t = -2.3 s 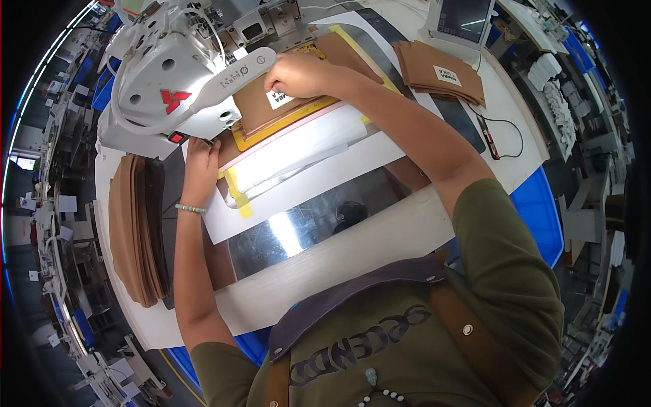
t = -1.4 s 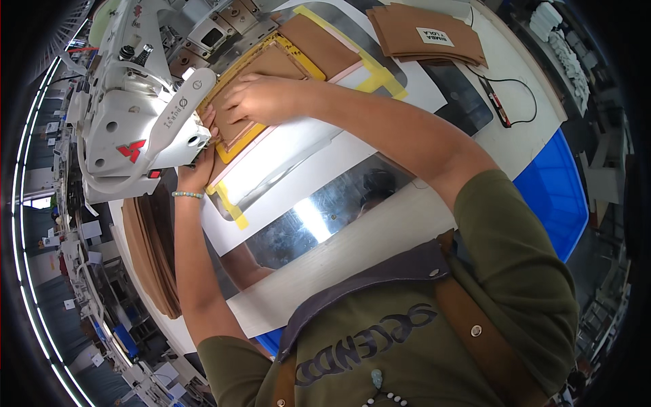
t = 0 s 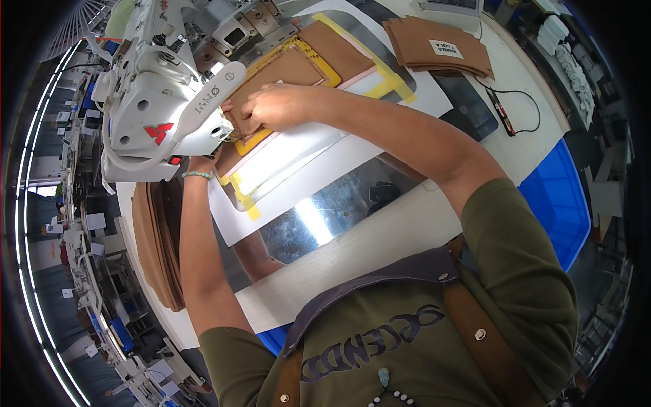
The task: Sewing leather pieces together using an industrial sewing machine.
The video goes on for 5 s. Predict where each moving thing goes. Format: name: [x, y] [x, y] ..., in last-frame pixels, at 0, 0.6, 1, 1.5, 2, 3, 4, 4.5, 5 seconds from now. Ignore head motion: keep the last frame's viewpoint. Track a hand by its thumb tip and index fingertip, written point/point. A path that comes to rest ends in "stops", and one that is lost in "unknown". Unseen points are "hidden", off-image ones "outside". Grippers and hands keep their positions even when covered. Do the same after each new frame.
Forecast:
small brown leather pocket piece with white label: [275, 90] [283, 104] [288, 123] [298, 133] [297, 131] [279, 141] [237, 176] [222, 190] [218, 196]
large brown leather panel: [285, 90] [293, 104] [299, 119] [308, 127] [307, 125] [292, 135] [254, 166] [243, 174] [238, 177]
left hand: [227, 125]/[228, 111] [212, 147]/[212, 137] [212, 167]/[216, 162] [247, 173]/[250, 161] [279, 162]/[275, 135] [275, 164]/[264, 141] [276, 160]/[270, 138] [262, 164]/[254, 144] [246, 198]/[247, 175]
right hand: [264, 126]/[254, 134] [257, 120]/[246, 124] [263, 130]/[250, 137] [296, 106]/[280, 109] [346, 100]/[323, 89] [337, 103]/[316, 95] [290, 139]/[279, 132] [330, 121]/[318, 114] [279, 166]/[258, 167]

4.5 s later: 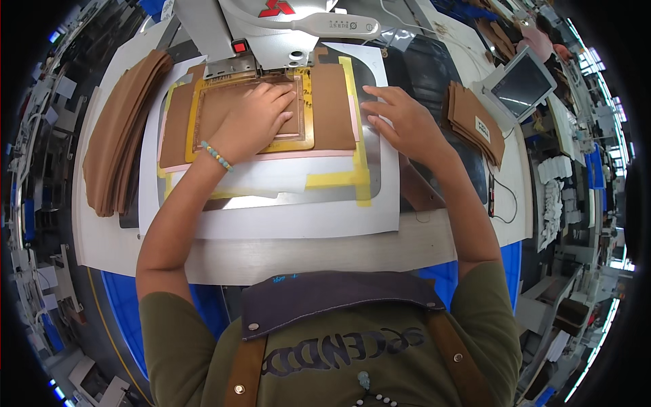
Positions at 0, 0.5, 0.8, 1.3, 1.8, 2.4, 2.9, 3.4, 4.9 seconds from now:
small brown leather pocket piece with white label: [247, 110] [246, 111] [244, 107] [244, 100] [247, 87] [247, 74] [254, 76] [254, 76] [199, 82]
large brown leather panel: [256, 114] [255, 111] [254, 111] [256, 105] [257, 93] [255, 81] [255, 82] [258, 78] [193, 88]
left hand: [286, 115]/[291, 94] [254, 135]/[269, 115] [265, 153]/[282, 130] [266, 140]/[284, 124] [270, 116]/[284, 105] [269, 91]/[276, 80] [174, 92]/[179, 81] [173, 105]/[169, 89] [113, 108]/[103, 88]
right hand: [374, 119]/[367, 108] [304, 126]/[286, 115] [306, 147]/[289, 131] [308, 146]/[293, 132] [349, 114]/[337, 105] [343, 115]/[331, 109] [332, 124]/[325, 118] [337, 125]/[325, 118] [328, 131]/[314, 120]

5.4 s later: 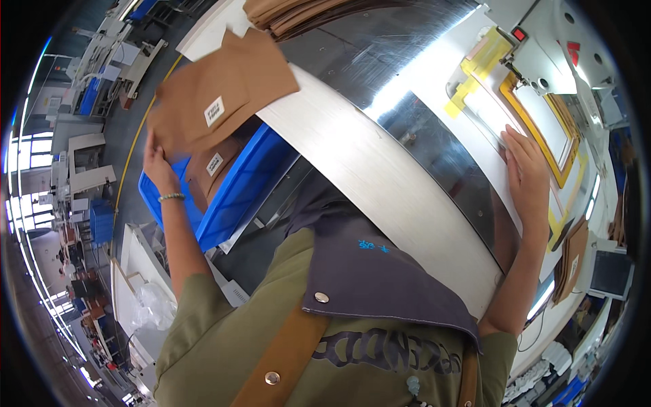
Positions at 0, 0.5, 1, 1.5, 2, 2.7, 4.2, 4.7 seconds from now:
small brown leather pocket piece with white label: [211, 102] [214, 162] hidden hidden hidden hidden hidden hidden
large brown leather panel: [219, 94] [220, 149] hidden hidden hidden hidden hidden hidden
left hand: [160, 148]/[152, 130] [175, 190]/[168, 182] [429, 94]/[450, 75] [459, 133]/[479, 106] [485, 128]/[500, 105] [490, 125]/[492, 116] [483, 113]/[493, 85] [481, 106]/[497, 82]
right hand: [512, 152]/[507, 134] [516, 158]/[513, 139] [556, 208]/[568, 193] [522, 199]/[548, 180] [540, 179]/[546, 168] [510, 144]/[517, 136] [525, 116]/[526, 110] [557, 162]/[556, 161]

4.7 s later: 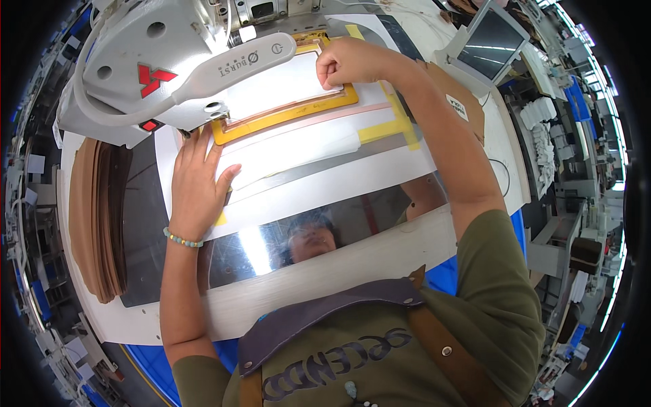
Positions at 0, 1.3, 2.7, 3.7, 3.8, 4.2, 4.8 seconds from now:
large brown leather panel: hidden hidden [89, 209] [141, 201] [141, 201] [146, 186] [154, 178]
left hand: [234, 165]/[218, 130] [234, 160]/[221, 136] [84, 176]/[81, 171] [178, 211]/[183, 195] [178, 212]/[182, 196] [144, 239]/[127, 224] [130, 260]/[124, 251]
right hand: [330, 86]/[329, 87] [275, 86]/[274, 95] [317, 91]/[304, 92] [223, 207]/[209, 191] [216, 212]/[201, 194] [196, 188]/[191, 150] [227, 172]/[226, 171]

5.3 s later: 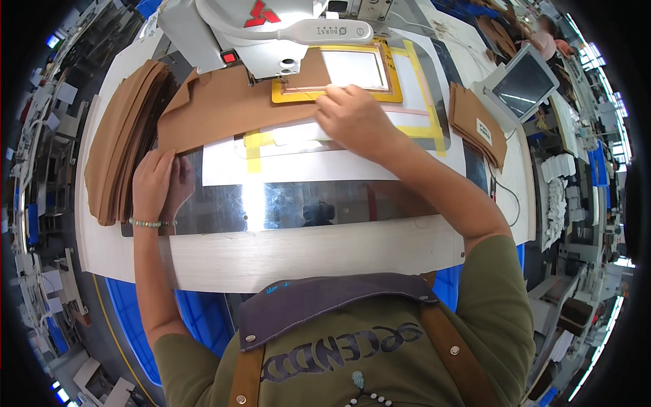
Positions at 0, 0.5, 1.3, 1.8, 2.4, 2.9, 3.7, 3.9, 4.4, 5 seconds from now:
large brown leather panel: [239, 102] [331, 72] [344, 75] [332, 73] [334, 74] [362, 75] stops
small brown leather pocket piece with white label: [480, 126] [480, 126] [480, 126] [480, 126] [480, 126] [480, 126] [478, 112] [428, 66] [320, 72] [317, 75]
left hand: [168, 163]/[172, 150] [245, 116]/[253, 104] [239, 135]/[249, 106] [225, 121]/[230, 101] [240, 133]/[245, 111] [195, 115]/[200, 83] [70, 232]/[83, 175] [190, 131]/[206, 122] [230, 102]/[235, 89] [273, 83]/[286, 71]
right hand: [329, 120]/[332, 122] [422, 111]/[420, 108] [408, 129]/[418, 108] [413, 128]/[420, 106] [413, 128]/[422, 107] [418, 126]/[427, 110] [482, 115]/[485, 116] [435, 64]/[427, 52] [334, 64]/[322, 64] [331, 67]/[320, 65]

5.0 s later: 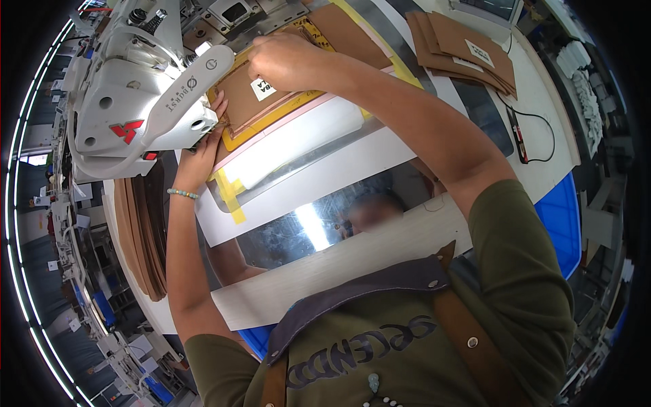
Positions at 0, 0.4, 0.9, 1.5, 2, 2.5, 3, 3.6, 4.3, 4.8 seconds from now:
large brown leather panel: [285, 83] [285, 83] [285, 83] [285, 83] [285, 83] [290, 91] [296, 115] [288, 136] [290, 132] [278, 138]
small brown leather pocket piece with white label: [260, 89] [276, 77] [263, 78] [267, 75] [265, 73] [280, 88] [288, 111] [295, 124] [296, 122] [290, 125]
left hand: [222, 124]/[229, 104] [230, 121]/[231, 108] [192, 139]/[190, 127] [206, 125]/[210, 108] [207, 128]/[212, 107] [212, 122]/[220, 105] [206, 146]/[209, 134] [246, 174]/[251, 153] [268, 157]/[259, 126] [270, 159]/[255, 128]
right hand: [269, 73]/[258, 76] [263, 113]/[243, 128] [252, 117]/[235, 130] [255, 114]/[237, 125] [253, 115]/[239, 125] [260, 109]/[246, 111] [265, 123]/[250, 126] [352, 83]/[328, 76] [353, 102]/[327, 82] [349, 100]/[326, 79]

